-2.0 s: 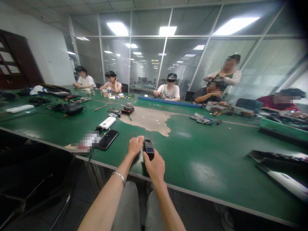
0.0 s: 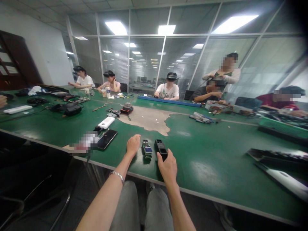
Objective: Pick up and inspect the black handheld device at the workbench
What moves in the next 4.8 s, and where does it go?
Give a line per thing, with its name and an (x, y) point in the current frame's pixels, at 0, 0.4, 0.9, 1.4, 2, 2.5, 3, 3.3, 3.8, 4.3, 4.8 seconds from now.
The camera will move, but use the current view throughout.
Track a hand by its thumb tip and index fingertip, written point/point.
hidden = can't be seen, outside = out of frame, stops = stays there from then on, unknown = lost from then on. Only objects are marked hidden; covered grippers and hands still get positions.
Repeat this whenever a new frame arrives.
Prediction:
black handheld device casing: (161, 149) (162, 149) (151, 143) (149, 146) (148, 148) (149, 148) (161, 143) (166, 148) stops
left hand: (138, 136)/(142, 137) (140, 135)/(143, 139) (139, 134)/(142, 137) (140, 135)/(143, 138) (144, 138)/(145, 141) (142, 136)/(144, 137) stops
right hand: (160, 154)/(169, 149) (161, 153)/(166, 150) (150, 146)/(155, 143) (147, 149)/(153, 146) (147, 153)/(154, 148) (147, 152)/(151, 150) (160, 147)/(165, 144) (165, 151)/(170, 149) (164, 154)/(170, 151) stops

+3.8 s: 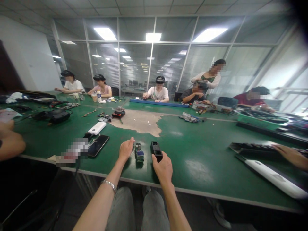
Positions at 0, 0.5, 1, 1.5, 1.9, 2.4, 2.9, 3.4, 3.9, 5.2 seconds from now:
black handheld device casing: (157, 151) (157, 151) (156, 151) (156, 151) (155, 150) (141, 146) (139, 150) (139, 151) (139, 151) (154, 151)
right hand: (155, 156)/(161, 152) (155, 155)/(161, 151) (154, 155)/(162, 151) (153, 156)/(163, 151) (153, 154)/(158, 151) (139, 150)/(145, 148) (136, 154)/(144, 150) (136, 157)/(144, 151) (137, 157)/(142, 153) (152, 156)/(157, 152)

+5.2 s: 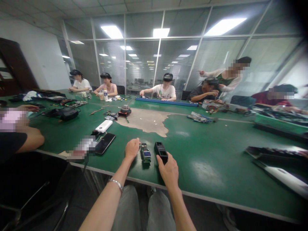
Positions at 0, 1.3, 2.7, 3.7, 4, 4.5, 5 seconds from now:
black handheld device casing: (161, 152) (161, 152) (150, 146) (146, 152) stops
right hand: (160, 156)/(165, 152) (159, 157)/(165, 153) (149, 151)/(154, 147) (143, 158)/(152, 152) (143, 156)/(155, 149) (144, 157)/(149, 153) (144, 157)/(149, 153)

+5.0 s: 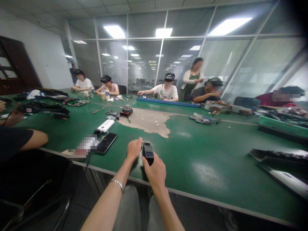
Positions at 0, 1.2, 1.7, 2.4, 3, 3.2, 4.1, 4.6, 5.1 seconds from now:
black handheld device casing: (148, 152) (167, 155) (167, 155) (167, 155) (154, 148) (150, 149) (148, 153) stops
right hand: (146, 158)/(151, 154) (165, 158)/(171, 155) (164, 160)/(174, 155) (164, 160)/(172, 156) (154, 154)/(159, 149) (149, 153)/(155, 148) (146, 159)/(154, 151) (146, 159)/(155, 152) (147, 159)/(152, 152)

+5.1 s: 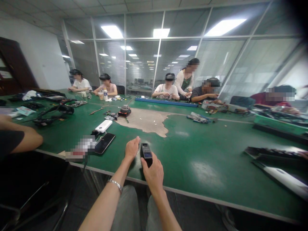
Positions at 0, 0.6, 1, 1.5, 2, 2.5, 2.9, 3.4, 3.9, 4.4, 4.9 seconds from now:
black handheld device casing: (147, 153) (162, 150) (162, 153) (162, 154) (161, 151) (148, 150) (148, 150) (148, 150) (147, 149) (146, 153) (145, 153)
right hand: (145, 158)/(150, 152) (160, 154)/(166, 149) (160, 158)/(166, 153) (159, 158)/(170, 153) (159, 156)/(164, 151) (147, 156)/(153, 149) (146, 156)/(152, 149) (147, 155)/(152, 149) (145, 153)/(151, 147) (145, 158)/(151, 153) (144, 159)/(151, 152)

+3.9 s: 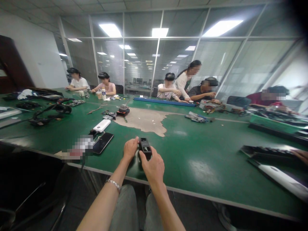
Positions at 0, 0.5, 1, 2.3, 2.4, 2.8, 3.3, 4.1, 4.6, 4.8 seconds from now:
black handheld device casing: (145, 148) (144, 153) (144, 153) (163, 152) (162, 153) (161, 153) (160, 153) (146, 148) (144, 152) (144, 153)
right hand: (144, 152)/(150, 147) (143, 158)/(149, 152) (142, 158)/(149, 151) (162, 156)/(167, 151) (161, 156)/(167, 152) (158, 158)/(168, 153) (169, 156)/(170, 153) (145, 151)/(151, 148) (142, 156)/(148, 152) (141, 158)/(149, 152)

